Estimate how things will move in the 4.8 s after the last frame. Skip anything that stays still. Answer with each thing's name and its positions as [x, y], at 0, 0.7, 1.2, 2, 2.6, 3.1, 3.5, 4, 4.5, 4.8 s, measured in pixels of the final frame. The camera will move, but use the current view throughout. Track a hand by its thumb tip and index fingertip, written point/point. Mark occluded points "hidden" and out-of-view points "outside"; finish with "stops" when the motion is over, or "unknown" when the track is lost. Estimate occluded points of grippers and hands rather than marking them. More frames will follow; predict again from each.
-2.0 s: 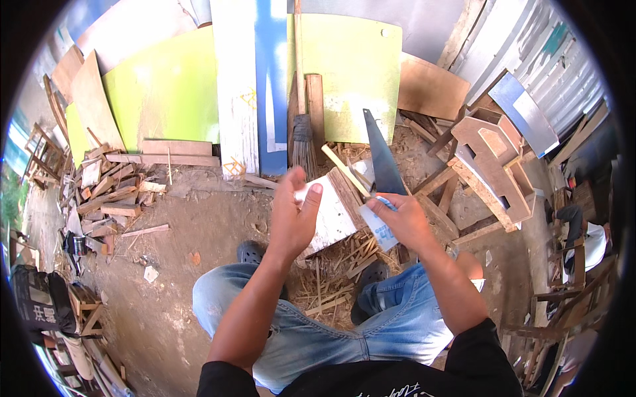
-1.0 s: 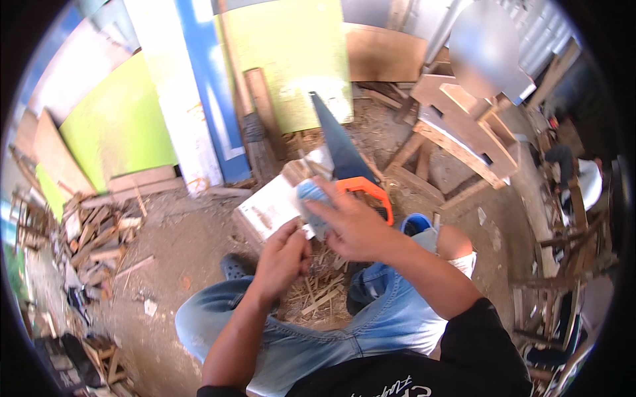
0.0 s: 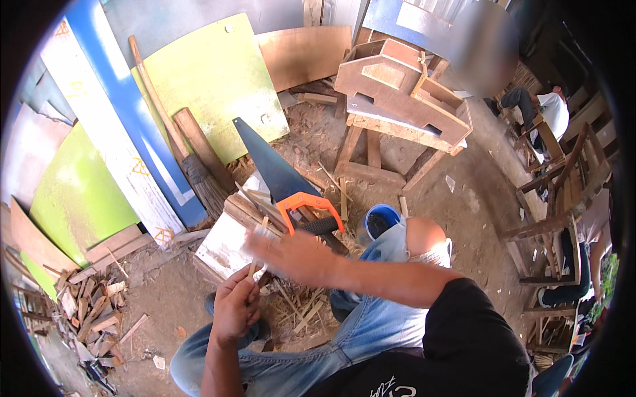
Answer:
thin wooden stick: [257, 253] [259, 254] [258, 243] [265, 241] [265, 250] [265, 253] [262, 254] [254, 258] [264, 238] [259, 254]
folded sandpaper with blue print: [262, 245] [264, 228] [272, 229] [265, 256] [270, 223] [268, 227] [268, 241] [264, 248] [261, 255] [265, 230]
right hand: [278, 259]/[250, 241] [287, 240]/[252, 221] [295, 242]/[261, 217] [283, 251]/[256, 232] [289, 244]/[265, 221] [283, 246]/[259, 222] [287, 241]/[264, 219] [282, 250]/[252, 239] [280, 246]/[252, 229] [282, 244]/[259, 227]

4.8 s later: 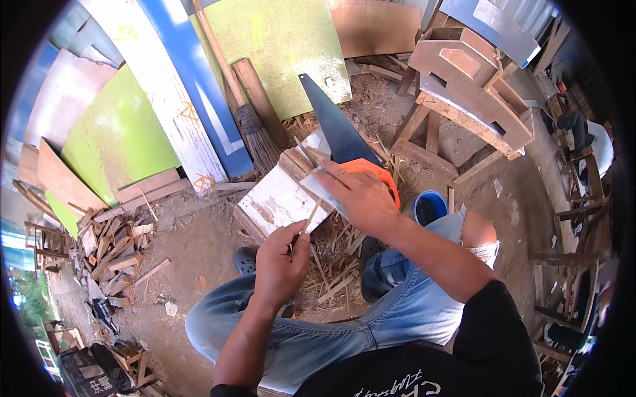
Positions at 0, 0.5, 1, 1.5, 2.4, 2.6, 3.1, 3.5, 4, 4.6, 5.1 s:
thin wooden stick: [313, 213] [327, 206] [315, 199] [316, 211] [307, 225] [293, 166] [263, 198] [310, 187] [322, 204] stops
folded sandpaper with blue print: [322, 190] [343, 171] [335, 170] [321, 184] [363, 182] [366, 160] [360, 169] [326, 213] [351, 159] [328, 178] [329, 175]
left hand: [306, 236]/[305, 223] [310, 237]/[310, 225] [302, 233]/[305, 224] [297, 232]/[314, 230] [257, 215]/[306, 229] [254, 204]/[297, 195] [277, 204]/[292, 202] [304, 221]/[318, 225] [305, 241]/[323, 235] [308, 242]/[322, 235] [302, 242]/[317, 234]
right hand: [336, 208]/[317, 185] [353, 189]/[336, 160] [345, 195]/[326, 162] [343, 199]/[315, 178] [356, 182]/[343, 176] [357, 169]/[345, 162] [356, 177]/[344, 169] [336, 217]/[314, 193] [351, 182]/[334, 153] [339, 203]/[318, 182] [343, 195]/[320, 172]

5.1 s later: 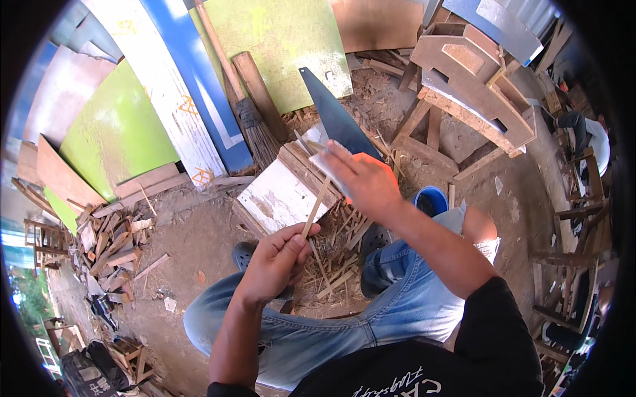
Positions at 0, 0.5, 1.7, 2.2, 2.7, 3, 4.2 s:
folded sandpaper with blue print: [329, 170] [326, 175] [312, 211] [307, 212] [313, 194] [313, 199] [321, 175]
left hand: [302, 237]/[317, 229] [302, 238]/[318, 230] [306, 236]/[315, 223] [301, 235]/[311, 225] [301, 234]/[305, 217] stops
right hand: [343, 190]/[320, 166] [337, 195]/[315, 175] [337, 208]/[310, 185] [332, 208]/[307, 184] [338, 200]/[315, 173] [338, 197]/[317, 169] [337, 202]/[316, 175]

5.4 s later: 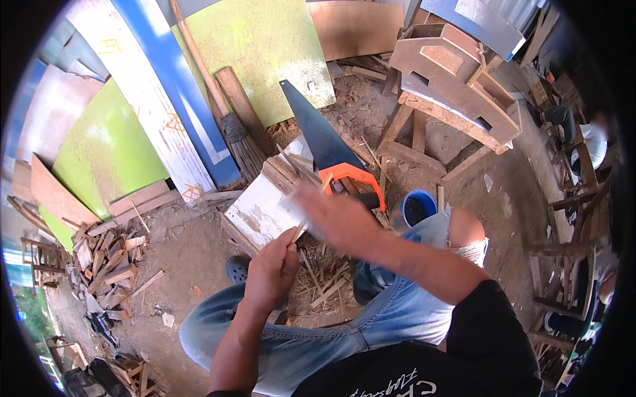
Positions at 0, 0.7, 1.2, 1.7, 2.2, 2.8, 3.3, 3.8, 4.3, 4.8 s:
thin wooden stick: [309, 212] [293, 214] [294, 209] [251, 191] [263, 198] [250, 214] [249, 216] [248, 216] [248, 215] [252, 219]
folded sandpaper with blue print: [300, 206] [298, 196] [310, 176] [318, 168] [313, 171] stops
left hand: [294, 248]/[293, 227] [277, 241]/[286, 228] [273, 238]/[281, 226] [247, 227]/[246, 212] [240, 233]/[232, 203] [255, 220]/[258, 205] [266, 224]/[260, 205] [262, 221]/[260, 212] [266, 223]/[262, 212] [268, 224]/[261, 205]
right hand: [321, 213]/[304, 192] [316, 212]/[296, 184] [328, 197]/[313, 163] [324, 188]/[306, 148] [309, 206]/[306, 200] [292, 227]/[291, 227] [293, 227]/[293, 225] [291, 227]/[291, 234] [292, 228]/[293, 235] [293, 231]/[292, 227]

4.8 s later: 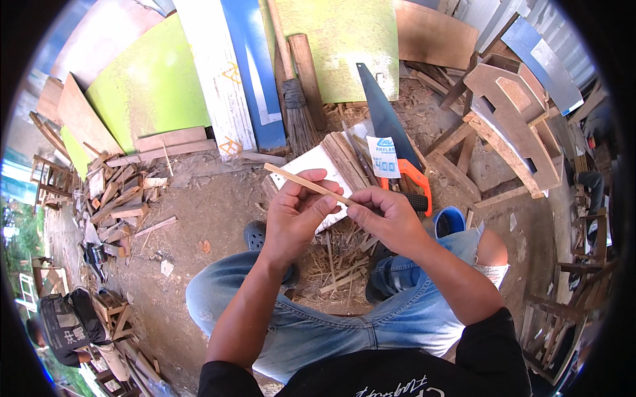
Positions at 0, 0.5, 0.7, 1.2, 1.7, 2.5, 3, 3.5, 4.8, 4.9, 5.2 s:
thin wooden stick: [311, 186] [311, 187] [315, 187] [308, 208] [298, 201] [291, 220] stops
folded sandpaper with blue print: [384, 157] [384, 157] [384, 157] [384, 157] [383, 155] [366, 142] stops
small knife: [361, 150] [361, 150] [361, 150] [361, 150] [361, 150] [363, 160] [326, 204] [307, 225] stops
left hand: [329, 195]/[325, 174] [321, 190]/[322, 169] [296, 180]/[306, 161] [293, 181]/[303, 167] [293, 198]/[291, 198] [287, 221]/[284, 225] [290, 221]/[290, 232] stops
right hand: [349, 209]/[346, 205] [352, 207]/[346, 204] [351, 207]/[344, 206] [350, 213]/[346, 207] [396, 180]/[393, 176] [370, 172]/[380, 175] [345, 212]/[343, 197] [318, 237]/[321, 228] stops

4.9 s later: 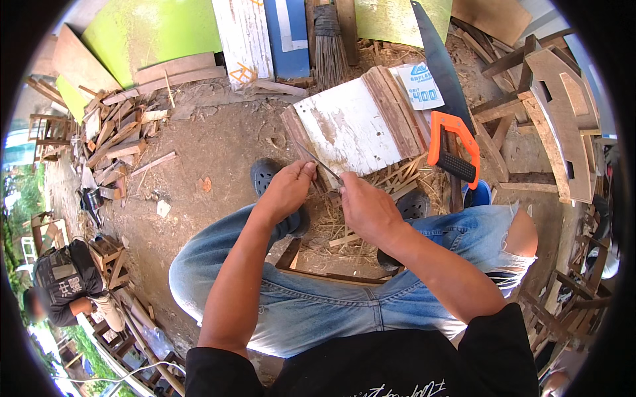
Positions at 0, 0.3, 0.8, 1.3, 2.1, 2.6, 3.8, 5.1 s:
thin wooden stick: [314, 164] [314, 164] [314, 165] [313, 163] [315, 162] [311, 163] [284, 93] [572, 158]
small knife: [332, 174] [331, 173] [331, 177] [328, 177] [330, 170] [326, 170] [325, 142] [388, 176]
left hand: [312, 165]/[312, 177] [313, 164]/[313, 178] [312, 167]/[312, 178] [312, 166]/[313, 177] [312, 164]/[311, 178] [311, 164]/[310, 179] [277, 96]/[282, 96] [401, 79]/[394, 82]
right hand: [344, 191]/[347, 181] [344, 192]/[347, 182] [347, 200]/[351, 193] [342, 194]/[345, 187] [341, 185]/[349, 182] [339, 190]/[348, 187] [348, 175]/[349, 146] [578, 168]/[576, 168]

